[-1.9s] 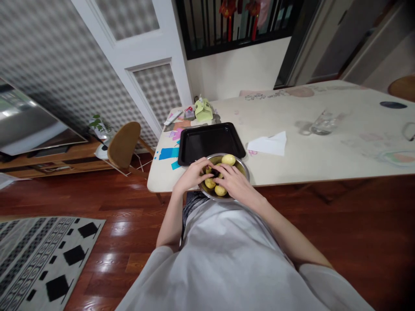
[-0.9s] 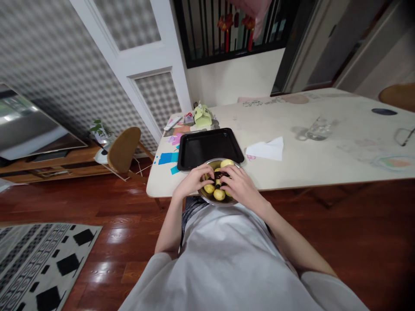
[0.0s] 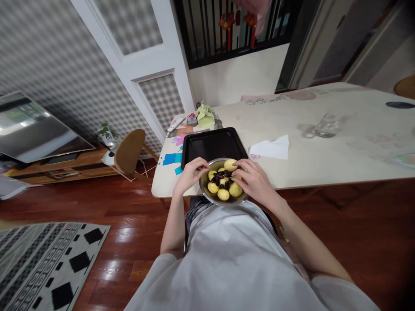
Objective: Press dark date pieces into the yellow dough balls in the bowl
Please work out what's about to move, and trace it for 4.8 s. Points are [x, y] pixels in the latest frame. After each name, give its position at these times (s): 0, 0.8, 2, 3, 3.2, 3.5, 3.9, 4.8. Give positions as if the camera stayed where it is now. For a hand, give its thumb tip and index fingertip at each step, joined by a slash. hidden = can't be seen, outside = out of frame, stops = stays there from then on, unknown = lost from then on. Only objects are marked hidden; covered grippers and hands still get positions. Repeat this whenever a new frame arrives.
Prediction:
left hand: [207, 168]/[210, 170] [212, 164]/[214, 166] [217, 156]/[219, 153] [234, 192]/[225, 172] [234, 191]/[226, 173] [232, 189]/[229, 173] [231, 189]/[230, 175] [231, 185]/[228, 174]
right hand: [233, 176]/[232, 178] [240, 173]/[237, 175] [199, 263]/[193, 289] [238, 178]/[234, 174] [237, 180]/[231, 173] [234, 182]/[230, 175] [233, 182]/[229, 176] [231, 180]/[225, 175]

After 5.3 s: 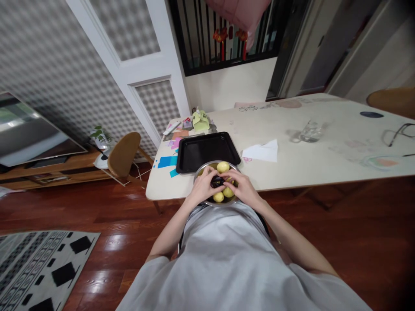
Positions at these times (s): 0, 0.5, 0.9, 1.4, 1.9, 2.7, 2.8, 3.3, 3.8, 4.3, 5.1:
bunch of dark date pieces: [217, 181] [217, 181] [217, 183] [214, 181] [194, 160] [190, 164] [190, 163] [191, 160] [192, 164] stops
left hand: [225, 186]/[221, 178] [224, 186]/[221, 176] [225, 185]/[222, 178] [221, 179]/[220, 176] [197, 160]/[198, 158] [192, 164]/[194, 162] [193, 164]/[194, 161] [192, 165]/[192, 155] [193, 164]/[196, 160] [189, 163]/[192, 156] [185, 162]/[190, 156]
right hand: [225, 182]/[218, 177] [226, 182]/[219, 179] [226, 182]/[219, 180] [228, 177]/[223, 174] [214, 191]/[208, 185] [202, 165]/[199, 163] [197, 162]/[194, 160] [199, 162]/[195, 160] [213, 167]/[212, 168] [212, 173]/[209, 173] [207, 159]/[208, 157]

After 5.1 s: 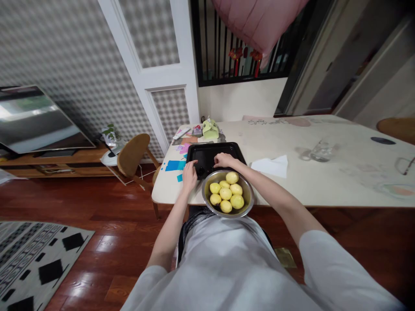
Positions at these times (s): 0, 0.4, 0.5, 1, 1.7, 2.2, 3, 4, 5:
steel bowl: [228, 194] [228, 194] [228, 194] [228, 194] [228, 194] [228, 194] [228, 193] [231, 154] [223, 146]
yellow dough ball: [215, 187] [215, 187] [215, 187] [215, 187] [215, 187] [215, 187] [215, 187] [215, 154] [215, 167]
yellow dough ball: [226, 194] [226, 194] [226, 194] [226, 194] [226, 194] [226, 194] [226, 194] [231, 154] [223, 149]
yellow dough ball: [237, 201] [237, 201] [237, 201] [237, 201] [237, 201] [237, 201] [237, 201] [237, 162] [231, 154]
yellow dough ball: [215, 200] [215, 200] [215, 200] [215, 200] [215, 200] [215, 200] [215, 200] [223, 156] [216, 146]
yellow dough ball: [226, 206] [226, 206] [226, 206] [226, 206] [226, 206] [226, 206] [226, 206] [228, 162] [221, 154]
yellow dough ball: [232, 178] [232, 178] [232, 178] [232, 178] [232, 178] [232, 178] [232, 178] [236, 146] [230, 143]
yellow dough ball: [236, 189] [236, 189] [236, 189] [236, 189] [236, 189] [236, 189] [236, 189] [240, 154] hidden
yellow dough ball: [224, 185] [224, 185] [224, 185] [224, 185] [224, 185] [224, 185] [224, 185] [228, 148] [224, 141]
left hand: [193, 168]/[198, 162] [192, 167]/[196, 161] [192, 167]/[196, 161] [192, 167]/[196, 161] [193, 166]/[196, 161] [192, 166]/[194, 161] [216, 167]/[215, 161] [212, 168]/[207, 164] [211, 167]/[208, 157]
right hand: [215, 167]/[215, 165] [205, 174]/[205, 168] [203, 171]/[202, 168] [213, 186]/[211, 187] [222, 207]/[219, 207] [203, 168]/[201, 168] [241, 191]/[241, 183] [242, 140]/[241, 138] [234, 137]/[233, 133]

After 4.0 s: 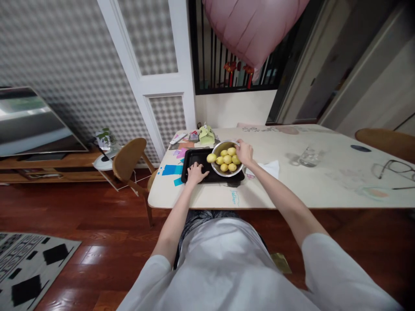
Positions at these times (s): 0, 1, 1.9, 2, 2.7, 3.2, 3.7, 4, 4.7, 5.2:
steel bowl: [227, 159] [219, 151] [233, 157] [231, 176] [224, 199] stops
yellow dough ball: [211, 158] [212, 170] [212, 170] [213, 170] [214, 174] [210, 170] [234, 190] [234, 190] [235, 190] [239, 190]
yellow dough ball: [227, 159] [218, 154] [209, 165] stops
yellow dough ball: [232, 167] [226, 159] hidden hidden [228, 168] stops
yellow dough ball: [219, 161] [213, 151] [208, 158] stops
yellow dough ball: [224, 167] [217, 159] hidden hidden [221, 173] stops
yellow dough ball: [231, 151] [226, 149] hidden hidden [226, 162] stops
yellow dough ball: [235, 159] hidden hidden hidden [218, 167] stops
yellow dough ball: [224, 153] [219, 147] hidden hidden [217, 162] stops
left hand: [208, 172]/[204, 169] [207, 172]/[205, 162] [206, 171]/[206, 165] [206, 170]/[206, 161] [210, 176]/[213, 170] [204, 170]/[205, 164] [224, 195]/[227, 191] [222, 195]/[225, 190] [207, 173]/[215, 170] [207, 170]/[211, 162]
right hand: [237, 146]/[236, 143] [229, 143]/[228, 139] [246, 144]/[245, 141] [241, 159]/[240, 156] [235, 183]/[230, 179] [231, 194]/[224, 189] [231, 194]/[224, 190] [230, 196]/[223, 192] [227, 200]/[220, 194] [227, 200]/[221, 194]

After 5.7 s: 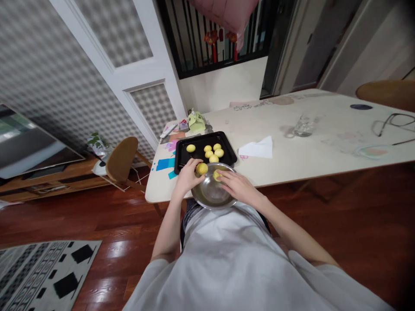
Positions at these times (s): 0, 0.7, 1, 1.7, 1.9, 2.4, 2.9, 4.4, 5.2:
yellow dough ball: [202, 168] [209, 179] [210, 180] [211, 181] [211, 181] [211, 181] [210, 181] stops
yellow dough ball: [219, 153] [219, 153] [219, 153] [218, 153] [219, 153] [226, 153] [224, 187] stops
left hand: [203, 175]/[205, 163] [210, 184]/[211, 176] [212, 183]/[219, 175] [213, 184]/[222, 177] [213, 184]/[221, 177] [213, 185]/[221, 178] [213, 185]/[221, 178] [204, 179]/[212, 174] [206, 182]/[214, 176]
right hand: [221, 185]/[214, 179] [221, 185]/[214, 179] [223, 184]/[214, 179] [223, 156]/[215, 153] [221, 156]/[214, 153] [226, 158]/[224, 150] [227, 192]/[220, 185] [228, 189]/[215, 181] [228, 190]/[216, 182]

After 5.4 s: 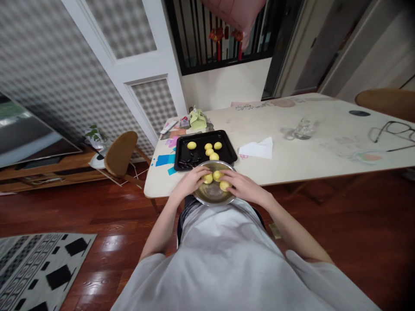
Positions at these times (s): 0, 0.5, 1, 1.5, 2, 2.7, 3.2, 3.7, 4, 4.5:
right hand: [227, 188]/[215, 180] [222, 190]/[214, 174] [226, 183]/[217, 175] [230, 179]/[223, 173] [226, 179]/[220, 176] [221, 185]/[213, 179] [222, 188]/[216, 180] [224, 188]/[218, 179] [225, 186]/[219, 178] [224, 185]/[221, 177]

